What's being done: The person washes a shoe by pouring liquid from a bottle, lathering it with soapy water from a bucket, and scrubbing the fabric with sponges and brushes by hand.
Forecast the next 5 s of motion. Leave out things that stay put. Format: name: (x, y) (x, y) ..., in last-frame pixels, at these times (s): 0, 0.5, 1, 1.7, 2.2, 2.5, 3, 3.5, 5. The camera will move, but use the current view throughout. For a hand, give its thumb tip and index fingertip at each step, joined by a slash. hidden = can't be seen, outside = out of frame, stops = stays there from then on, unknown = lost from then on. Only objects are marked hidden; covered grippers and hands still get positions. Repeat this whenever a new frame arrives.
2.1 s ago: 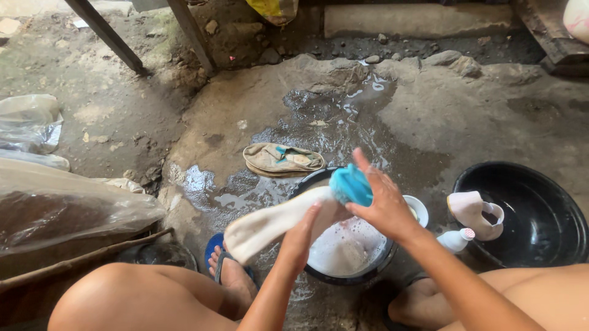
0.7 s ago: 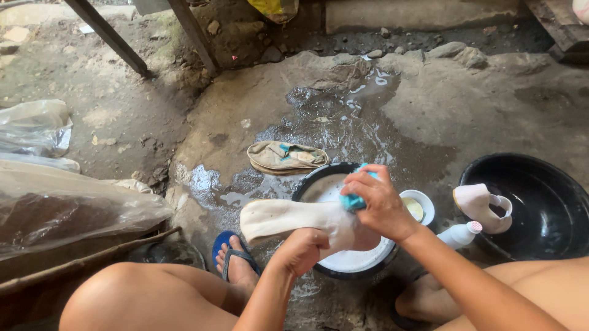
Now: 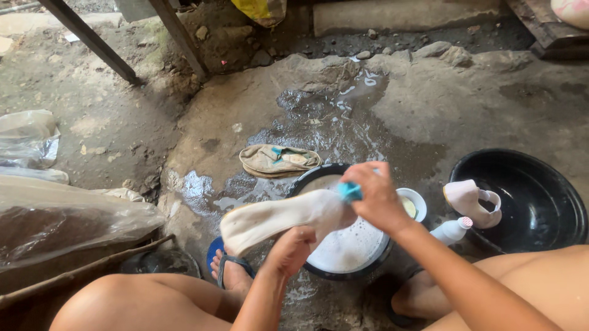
white slip-on shoe: (287, 219) (283, 229) (276, 230) (285, 213) (299, 208) (280, 219) (277, 232) (281, 223) (280, 219)
blue sponge: (350, 191) (338, 194) (346, 198) (362, 198) (379, 171) (354, 175) (313, 200) (352, 170) (342, 182)
left hand: (315, 236)/(326, 223) (321, 224)/(324, 212) (310, 219)/(317, 214) (266, 200)/(284, 195) (280, 202)/(293, 195) (307, 210)/(316, 208) (319, 218)/(328, 209) (321, 220)/(331, 219) (314, 224)/(326, 216)
right hand: (350, 197)/(343, 182) (338, 203)/(334, 183) (352, 203)/(343, 185) (346, 215)/(344, 191) (356, 183)/(365, 161) (344, 183)/(348, 162) (315, 213)/(315, 191) (339, 191)/(339, 173) (334, 195)/(331, 179)

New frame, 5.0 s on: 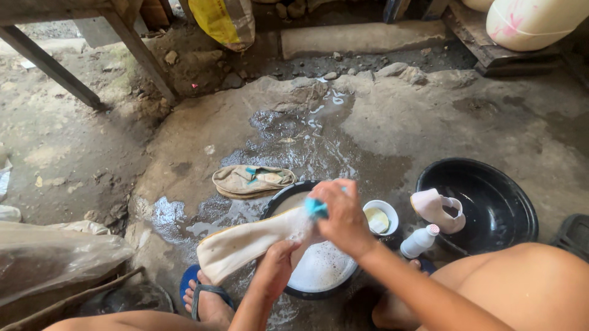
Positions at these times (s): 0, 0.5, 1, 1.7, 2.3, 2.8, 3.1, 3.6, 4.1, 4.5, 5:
white slip-on shoe: (260, 241) (261, 246) (241, 234) (246, 235) (264, 242) (279, 237) (277, 242) (273, 240) (267, 241) stops
blue sponge: (316, 209) (324, 217) (314, 268) (300, 276) (300, 276) (300, 276) (300, 276) (300, 276) hidden hidden hidden
orange scrub brush: hidden hidden hidden (325, 222) (297, 252) (314, 221) (312, 224) (328, 200) (308, 201) (306, 219) (297, 222)
left hand: (295, 244)/(306, 234) (278, 247)/(287, 244) (238, 224)/(249, 214) (257, 226)/(266, 221) (285, 228)/(301, 229) (294, 231)/(308, 228) (293, 233)/(308, 236) (285, 231)/(301, 226) (273, 225)/(282, 226) (268, 226)/(276, 237) (282, 237)/(286, 233)
right hand: (313, 213)/(309, 199) (332, 221)/(327, 201) (317, 251)/(329, 236) (318, 234)/(316, 234) (301, 248)/(285, 227) (305, 225)/(302, 206) (310, 227)/(303, 208) (331, 207)/(327, 188) (315, 216)/(313, 190) (303, 234)/(305, 210) (296, 235)/(296, 214)

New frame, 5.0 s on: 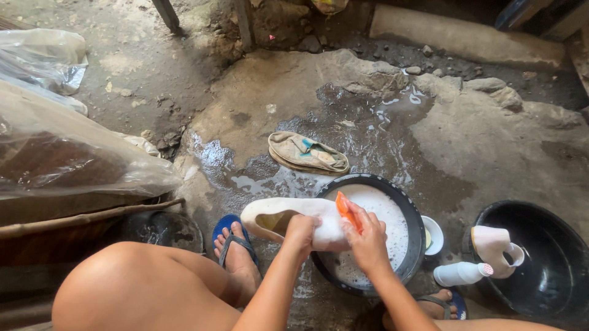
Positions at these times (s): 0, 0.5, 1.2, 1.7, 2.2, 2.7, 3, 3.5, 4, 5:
white slip-on shoe: (304, 219) (300, 219) (306, 219) (307, 220) (308, 220) (315, 223) (316, 222) (314, 219) (310, 212) (311, 215)
orange scrub brush: (347, 211) (313, 196) (321, 208) (323, 213) (325, 217) (370, 173) hidden hidden hidden hidden
left hand: (321, 219)/(325, 217) (314, 212)/(321, 210) (317, 217)/(322, 211) (318, 219)/(324, 210) (318, 219)/(323, 215) (321, 223)/(326, 219) (321, 214)/(325, 213) (330, 226)/(332, 224) (325, 225)/(329, 215) (313, 205)/(321, 203)
right hand: (343, 224)/(347, 203) (311, 207)/(315, 188) (321, 220)/(322, 199) (322, 223)/(322, 201) (323, 228)/(320, 203) (367, 181)/(374, 169) (370, 222)/(383, 208) (393, 183)/(381, 189) (373, 213)/(368, 208) (328, 242)/(342, 229)

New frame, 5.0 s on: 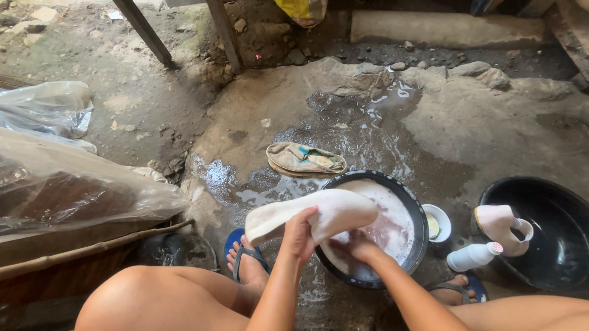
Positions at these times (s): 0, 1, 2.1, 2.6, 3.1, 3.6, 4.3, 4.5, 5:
white slip-on shoe: (312, 214) (307, 206) (299, 210) (301, 200) (265, 207) (248, 215) (245, 206) (229, 205) (227, 205)
orange scrub brush: hidden (397, 209) (375, 206) hidden hidden hidden hidden hidden hidden
dirty beige shoe with teal patch: (306, 158) (306, 158) (306, 158) (306, 158) (306, 158) (312, 167) (303, 144) (324, 126) (361, 184)
left hand: (312, 204)/(320, 202) (317, 196)/(325, 193) (323, 212)/(326, 209) (313, 200)/(321, 192) (276, 191)/(280, 188) (254, 196)/(254, 198) (248, 186)/(254, 187) (231, 181)/(236, 183) (228, 181)/(239, 181)
right hand: (333, 240)/(347, 226) (392, 197)/(387, 194) (380, 221)/(378, 196) (366, 190)/(363, 186) (355, 175)/(351, 170) (325, 191)/(329, 186) (307, 143)/(306, 140) (337, 122)/(333, 123) (394, 174)/(387, 174)

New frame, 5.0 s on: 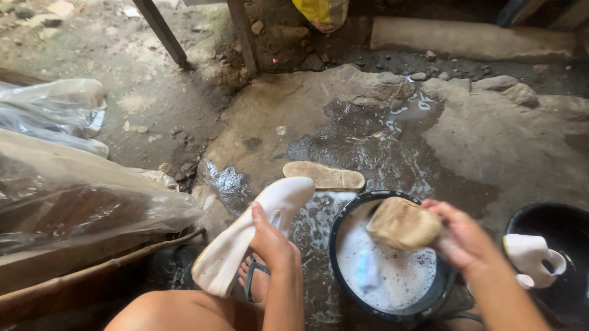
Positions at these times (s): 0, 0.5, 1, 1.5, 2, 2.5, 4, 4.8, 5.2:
white slip-on shoe: (251, 230) (258, 238) (258, 237) (300, 231) (328, 247) (326, 247) (312, 270) (326, 259) (324, 260)
dirty beige shoe with teal patch: (405, 223) (357, 249) (357, 266) (360, 271) hidden hidden hidden hidden hidden
left hand: (253, 205)/(264, 202) (261, 213)/(272, 210) (260, 211)/(270, 208) (288, 217)/(305, 213) (315, 235)/(329, 233) (309, 233)/(320, 233) (333, 238)/(353, 232) (364, 249)/(365, 259) (366, 250)/(368, 261)
right hand: (434, 205)/(424, 204) (357, 234)/(360, 230) (359, 280)/(353, 255) (411, 233)/(409, 228) (388, 245)/(397, 243) (388, 236)/(399, 223) (371, 249)/(369, 223) (451, 215)/(445, 207) (387, 239)/(384, 229)

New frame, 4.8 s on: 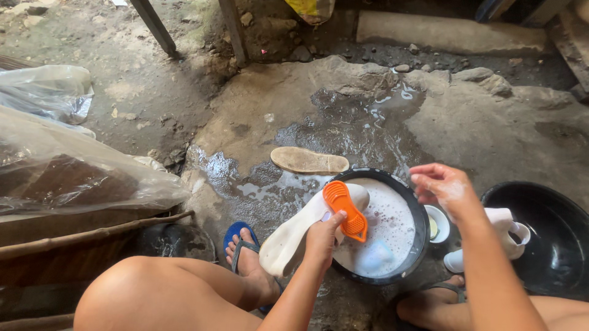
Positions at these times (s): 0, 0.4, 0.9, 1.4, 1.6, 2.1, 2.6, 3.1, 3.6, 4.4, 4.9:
orange scrub brush: (345, 211) (347, 212) (348, 212) (345, 210) (343, 208) (328, 198) (321, 195) (322, 195) stops
left hand: (342, 214)/(343, 224) (343, 214)/(346, 225) (344, 214)/(344, 229) (342, 213)/(342, 224) (339, 211)/(340, 216) (324, 201)/(322, 196) (317, 198)/(315, 192) (317, 198)/(317, 193) (319, 199)/(317, 194) stops
right hand: (416, 177)/(411, 172) (361, 201)/(359, 194) (365, 185)/(363, 184) (424, 140)/(434, 126) (417, 167)/(425, 162) (374, 187)/(373, 182) (367, 185)/(368, 178) (361, 179)/(357, 171) (354, 181)/(356, 178) (417, 162)/(414, 157) (424, 159)/(415, 156)

